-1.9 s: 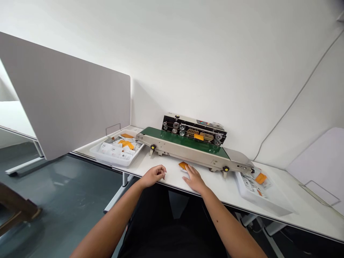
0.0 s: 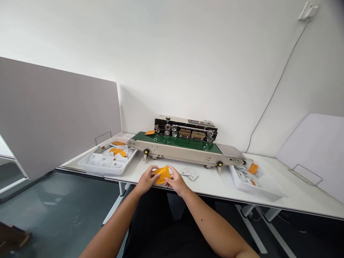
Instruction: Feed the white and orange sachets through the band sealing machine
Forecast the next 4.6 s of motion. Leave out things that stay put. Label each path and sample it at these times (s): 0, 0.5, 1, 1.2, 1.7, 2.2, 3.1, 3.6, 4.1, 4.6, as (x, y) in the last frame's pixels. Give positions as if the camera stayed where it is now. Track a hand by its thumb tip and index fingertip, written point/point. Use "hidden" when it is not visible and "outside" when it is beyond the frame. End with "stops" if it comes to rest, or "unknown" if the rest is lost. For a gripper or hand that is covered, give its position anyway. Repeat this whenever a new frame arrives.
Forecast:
orange sachet: (163, 174) (163, 176) (163, 180) (162, 183) (207, 132) (212, 140) (180, 136) stops
white sachet: (187, 173) (187, 173) (187, 173) (187, 173) (187, 173) (187, 173) (187, 173) (189, 173) (165, 184) (167, 184)
left hand: (161, 174)/(159, 170) (161, 174)/(158, 172) (161, 175)/(158, 173) (162, 176)/(158, 174) (161, 177)/(160, 171) (161, 177)/(160, 173) (161, 178)/(161, 175) (162, 177)/(162, 176) (161, 177)/(162, 175) (164, 181)/(161, 181)
right hand: (165, 179)/(167, 167) (166, 178)/(166, 170) (166, 179)/(165, 173) (165, 182)/(166, 177) (212, 135)/(215, 135) (214, 141)/(217, 139) (189, 166)/(186, 163) (188, 174)/(186, 170) (165, 183)/(164, 171) (164, 184)/(164, 170)

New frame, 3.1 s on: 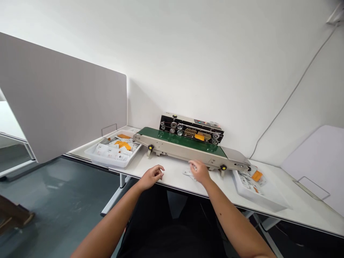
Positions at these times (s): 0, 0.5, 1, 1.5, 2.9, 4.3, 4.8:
white sachet: (188, 173) (192, 172) (169, 181) (171, 182) (225, 142) (207, 139) (193, 135)
right hand: (192, 166)/(189, 162) (191, 173)/(188, 169) (167, 180)/(167, 168) (167, 181)/(167, 167) (222, 145)/(225, 142) (208, 138)/(212, 137) (190, 170)/(189, 166)

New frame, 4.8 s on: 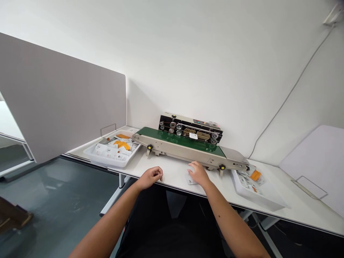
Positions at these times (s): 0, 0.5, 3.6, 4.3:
white sachet: (192, 180) (191, 177) hidden (165, 127)
right hand: (189, 169)/(188, 165) (190, 171)/(191, 173) unknown

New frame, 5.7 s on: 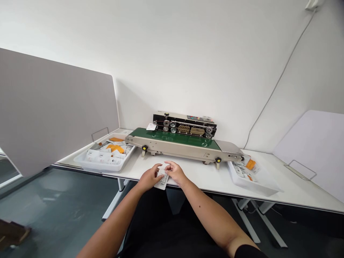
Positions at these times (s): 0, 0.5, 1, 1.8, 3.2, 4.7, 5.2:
white sachet: (162, 178) (159, 175) (157, 175) (164, 169) hidden (187, 133) (213, 132)
left hand: (162, 176)/(162, 167) (160, 170)/(159, 167) (159, 169)/(159, 167) (159, 170)/(158, 166) (158, 172)/(158, 169) (159, 173)/(158, 172) (159, 174)/(159, 173)
right hand: (164, 172)/(164, 163) (162, 176)/(161, 168) (161, 181)/(161, 166) (169, 170)/(168, 160) unknown

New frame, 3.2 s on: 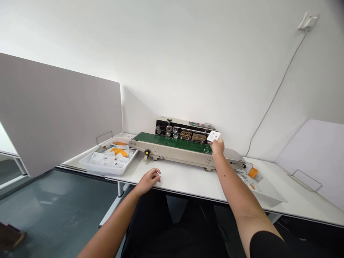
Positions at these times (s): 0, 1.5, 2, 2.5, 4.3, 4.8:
white sachet: hidden (189, 138) (211, 138) hidden (189, 132) (189, 132)

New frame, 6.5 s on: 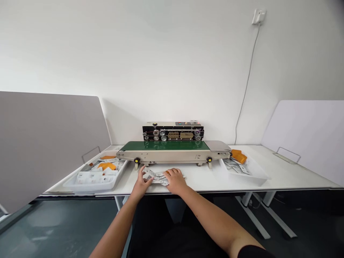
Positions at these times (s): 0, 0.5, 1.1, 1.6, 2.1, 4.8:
left hand: (153, 176)/(146, 167) (154, 177)/(150, 169) (145, 172)/(142, 167) (141, 170)/(140, 171) (143, 171)/(142, 173) (150, 179)/(151, 179)
right hand: (166, 185)/(163, 174) (163, 185)/(164, 170) (167, 184)/(161, 173) (162, 190)/(161, 174) (162, 195)/(160, 175) (197, 136)/(198, 135)

